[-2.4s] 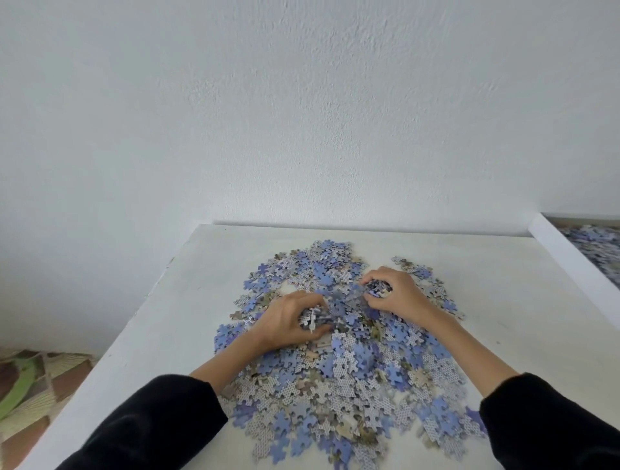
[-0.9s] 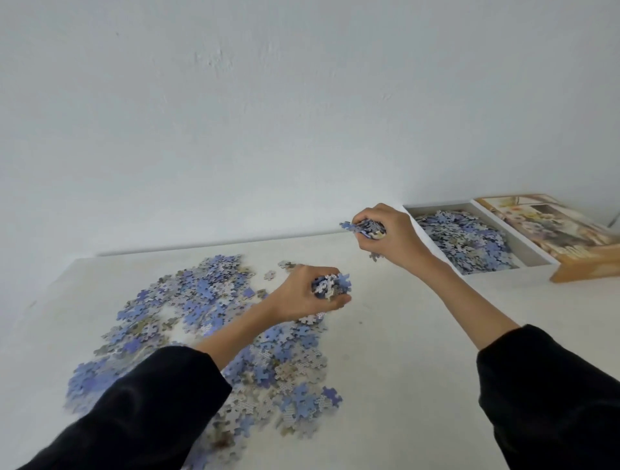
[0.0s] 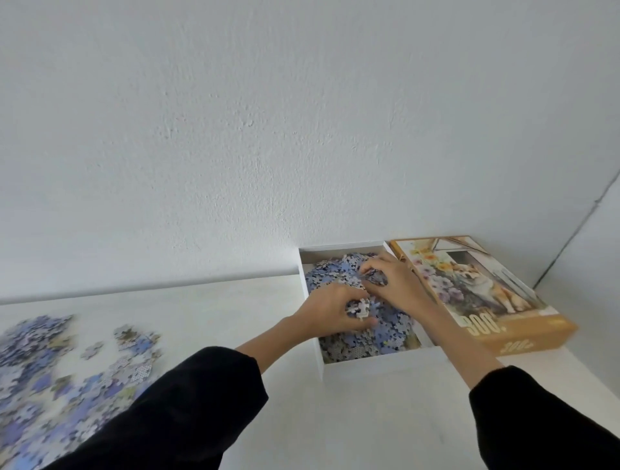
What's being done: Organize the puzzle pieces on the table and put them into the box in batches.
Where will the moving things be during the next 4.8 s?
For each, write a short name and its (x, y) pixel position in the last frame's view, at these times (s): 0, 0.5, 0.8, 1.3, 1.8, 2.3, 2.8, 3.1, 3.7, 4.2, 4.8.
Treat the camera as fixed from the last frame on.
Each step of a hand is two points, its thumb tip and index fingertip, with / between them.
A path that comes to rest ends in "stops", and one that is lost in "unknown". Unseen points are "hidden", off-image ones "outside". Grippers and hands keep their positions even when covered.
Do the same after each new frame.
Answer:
pile of blue and grey puzzle pieces: (63, 388) (63, 388) (63, 388) (63, 388) (63, 388) (63, 388) (158, 413) (146, 428) (127, 445) (104, 454) outside
left hand: (381, 321)/(368, 309) (362, 324)/(360, 299) (358, 309)/(359, 290) (353, 301)/(354, 293) (193, 359)/(217, 352) outside outside outside outside outside outside
right hand: (360, 282)/(358, 275) (372, 282)/(355, 277) (374, 281)/(365, 273) (371, 272)/(362, 263) (257, 288)/(245, 278) (82, 422)/(111, 382) outside/(30, 396) outside outside outside outside

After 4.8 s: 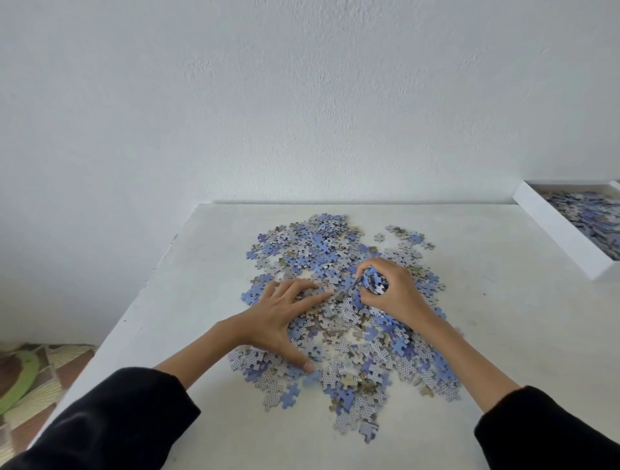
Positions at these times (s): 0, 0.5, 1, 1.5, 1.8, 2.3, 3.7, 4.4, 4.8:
pile of blue and grey puzzle pieces: (339, 325) (341, 323) (300, 269) stops
handful of puzzle pieces: (373, 282) (375, 282) (378, 275) (418, 237) (468, 223) (589, 192) outside hidden hidden
handful of puzzle pieces: hidden (304, 306) (303, 294) (363, 274) (426, 263) (543, 245) (609, 231) hidden hidden
left hand: (315, 363)/(332, 287) (326, 328)/(311, 298) (328, 303)/(315, 295) (392, 288)/(371, 278) (455, 277)/(433, 269) (564, 258)/(547, 246) outside outside (561, 245)/(571, 242)
right hand: (357, 291)/(355, 278) (360, 290)/(357, 279) (362, 284)/(360, 272) (403, 246)/(401, 234) (452, 233)/(452, 222) (568, 202)/(571, 190) outside/(611, 202) outside outside

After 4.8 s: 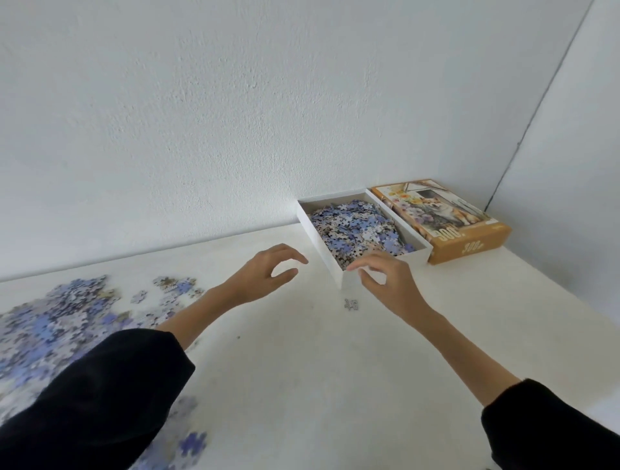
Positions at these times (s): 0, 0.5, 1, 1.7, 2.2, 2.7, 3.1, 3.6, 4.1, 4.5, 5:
pile of blue and grey puzzle pieces: (77, 339) (77, 339) (77, 339) (101, 403) (82, 415) (69, 430) (80, 415) (78, 411) (89, 397) (90, 398) (96, 398)
small clump of grey puzzle pieces: (351, 304) (344, 332) hidden hidden hidden hidden hidden hidden hidden hidden hidden
left hand: (297, 268)/(307, 262) (250, 333)/(262, 315) (84, 361)/(103, 343) outside outside outside outside outside outside/(19, 290) outside/(26, 284) (8, 310)/(42, 301)
right hand: (361, 271)/(349, 268) (332, 330)/(331, 308) (149, 423)/(182, 362) (117, 401)/(139, 358) (133, 373)/(149, 335) (172, 296)/(182, 274) (143, 285)/(151, 269) (105, 286)/(107, 274) (57, 298)/(62, 280) (64, 289)/(64, 282) (65, 299)/(58, 294)

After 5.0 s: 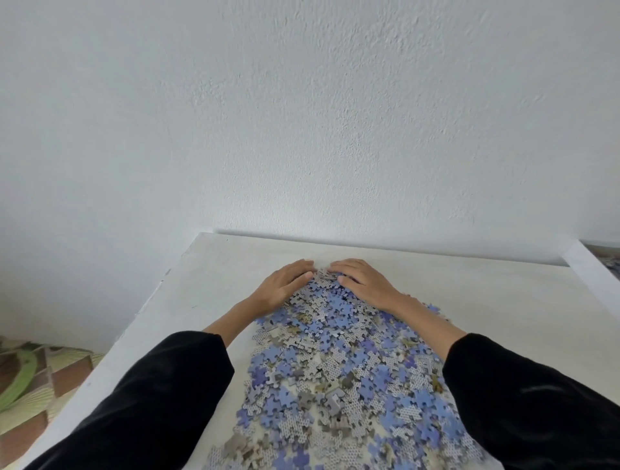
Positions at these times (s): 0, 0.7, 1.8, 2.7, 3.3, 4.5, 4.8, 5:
pile of blue and grey puzzle pieces: (344, 373) (346, 400) (347, 407) (351, 412) (352, 398) (353, 390) (352, 386) (350, 392)
left hand: (311, 274)/(318, 269) (262, 340)/(267, 308) (318, 458)/(296, 352) (294, 448)/(301, 386) (267, 412)/(273, 372) (274, 400)/(259, 330) (313, 409)/(288, 329) (326, 443)/(313, 336)
right hand: (338, 275)/(327, 266) (409, 316)/(406, 296) (380, 398)/(391, 353) outside outside (461, 428)/(466, 357) (427, 376)/(434, 333) (404, 412)/(404, 337)

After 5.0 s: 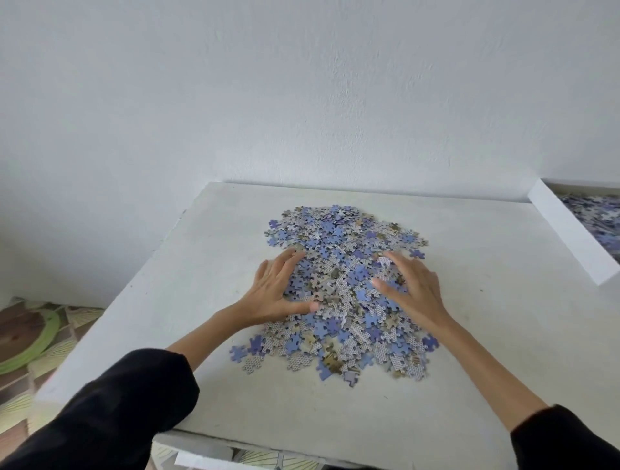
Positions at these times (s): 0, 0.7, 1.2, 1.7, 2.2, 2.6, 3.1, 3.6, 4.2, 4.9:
handful of puzzle pieces: hidden (308, 298) (306, 296) (310, 271) (327, 261) (349, 256) (469, 234) outside outside hidden
handful of puzzle pieces: hidden (370, 291) (371, 282) (375, 255) (393, 248) (419, 248) (545, 216) outside outside hidden
left hand: (319, 305)/(310, 247) (319, 317)/(329, 284) (323, 300)/(320, 289) (329, 271)/(324, 272) (342, 263)/(340, 260) (370, 259)/(368, 252) (488, 235)/(481, 236) outside outside outside
right hand: (377, 283)/(383, 248) (354, 304)/(353, 279) (354, 285)/(359, 274) (359, 252)/(365, 258) (374, 246)/(377, 247) (399, 245)/(401, 244) (522, 215)/(529, 219) outside outside outside

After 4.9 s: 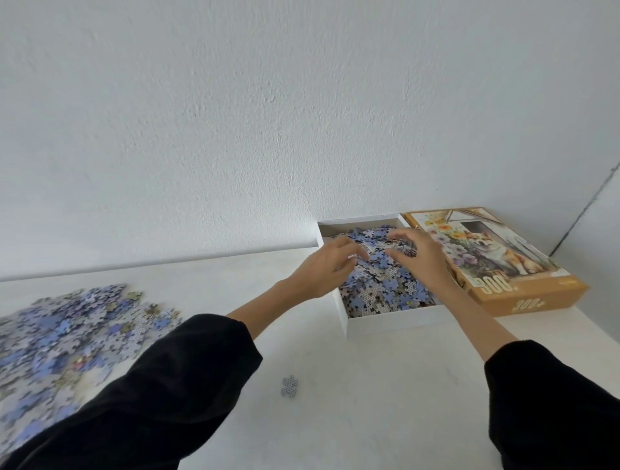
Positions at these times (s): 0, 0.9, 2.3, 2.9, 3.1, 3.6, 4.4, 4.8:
pile of blue and grey puzzle pieces: (63, 359) (63, 359) (63, 359) (124, 415) (120, 419) (135, 417) (117, 426) (120, 435)
small clump of grey puzzle pieces: (289, 387) (242, 380) hidden hidden hidden hidden hidden hidden
left hand: (355, 255)/(365, 257) (98, 378)/(117, 364) outside outside/(32, 297) outside/(28, 305) (31, 303)/(55, 288) outside/(39, 314) outside/(8, 369)
right hand: (386, 250)/(387, 236) (231, 371)/(236, 345) (152, 297)/(173, 280) (78, 306)/(92, 294) (74, 313)/(87, 309) (72, 299)/(82, 296) (48, 381)/(52, 329) (55, 363)/(69, 338)

